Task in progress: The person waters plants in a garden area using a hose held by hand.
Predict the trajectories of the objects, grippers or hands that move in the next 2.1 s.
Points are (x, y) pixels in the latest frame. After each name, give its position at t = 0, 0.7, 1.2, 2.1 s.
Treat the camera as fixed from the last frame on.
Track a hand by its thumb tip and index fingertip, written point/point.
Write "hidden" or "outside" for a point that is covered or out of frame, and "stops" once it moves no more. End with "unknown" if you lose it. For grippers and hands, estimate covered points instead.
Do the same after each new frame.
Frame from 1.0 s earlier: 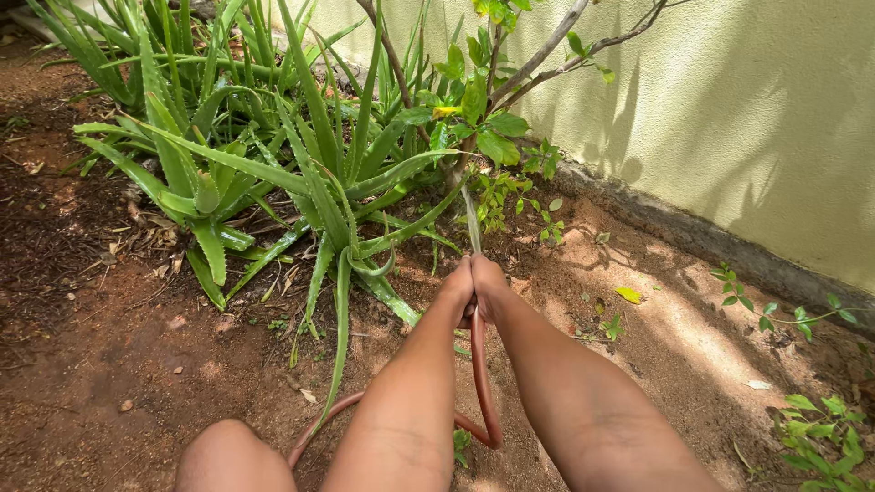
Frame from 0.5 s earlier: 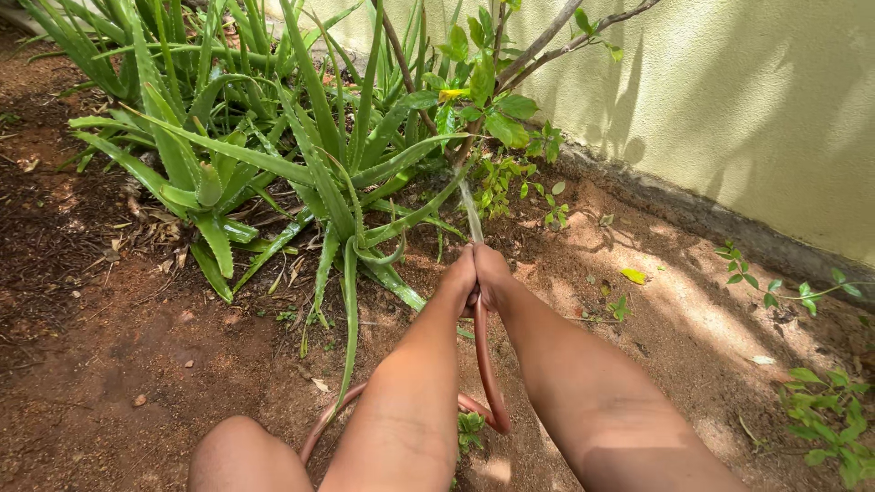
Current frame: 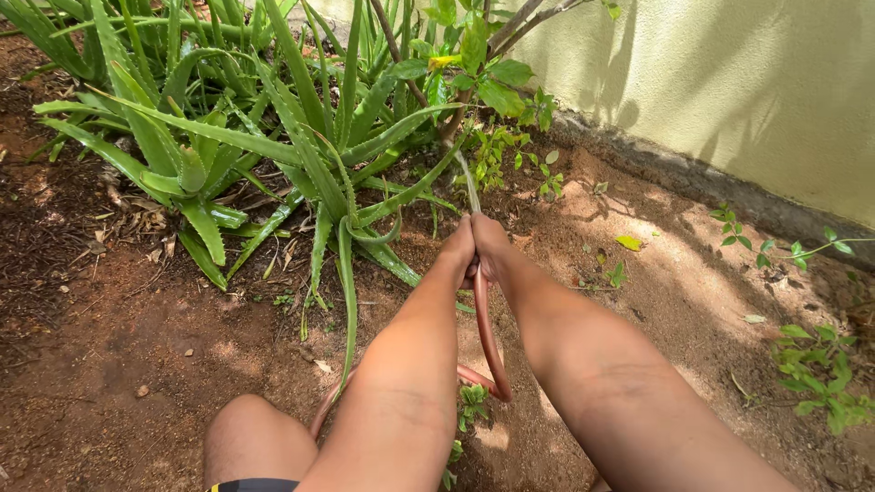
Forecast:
reddish-brown garden hose: (487, 335) (493, 327) (498, 310) (494, 310)
left hand: (465, 213)/(479, 250) (470, 205)/(484, 240) (471, 189)/(485, 222) (467, 187)/(480, 219)
right hand: (472, 216)/(463, 235) (476, 208)/(469, 225) (479, 192)/(470, 210) (472, 190)/(468, 207)

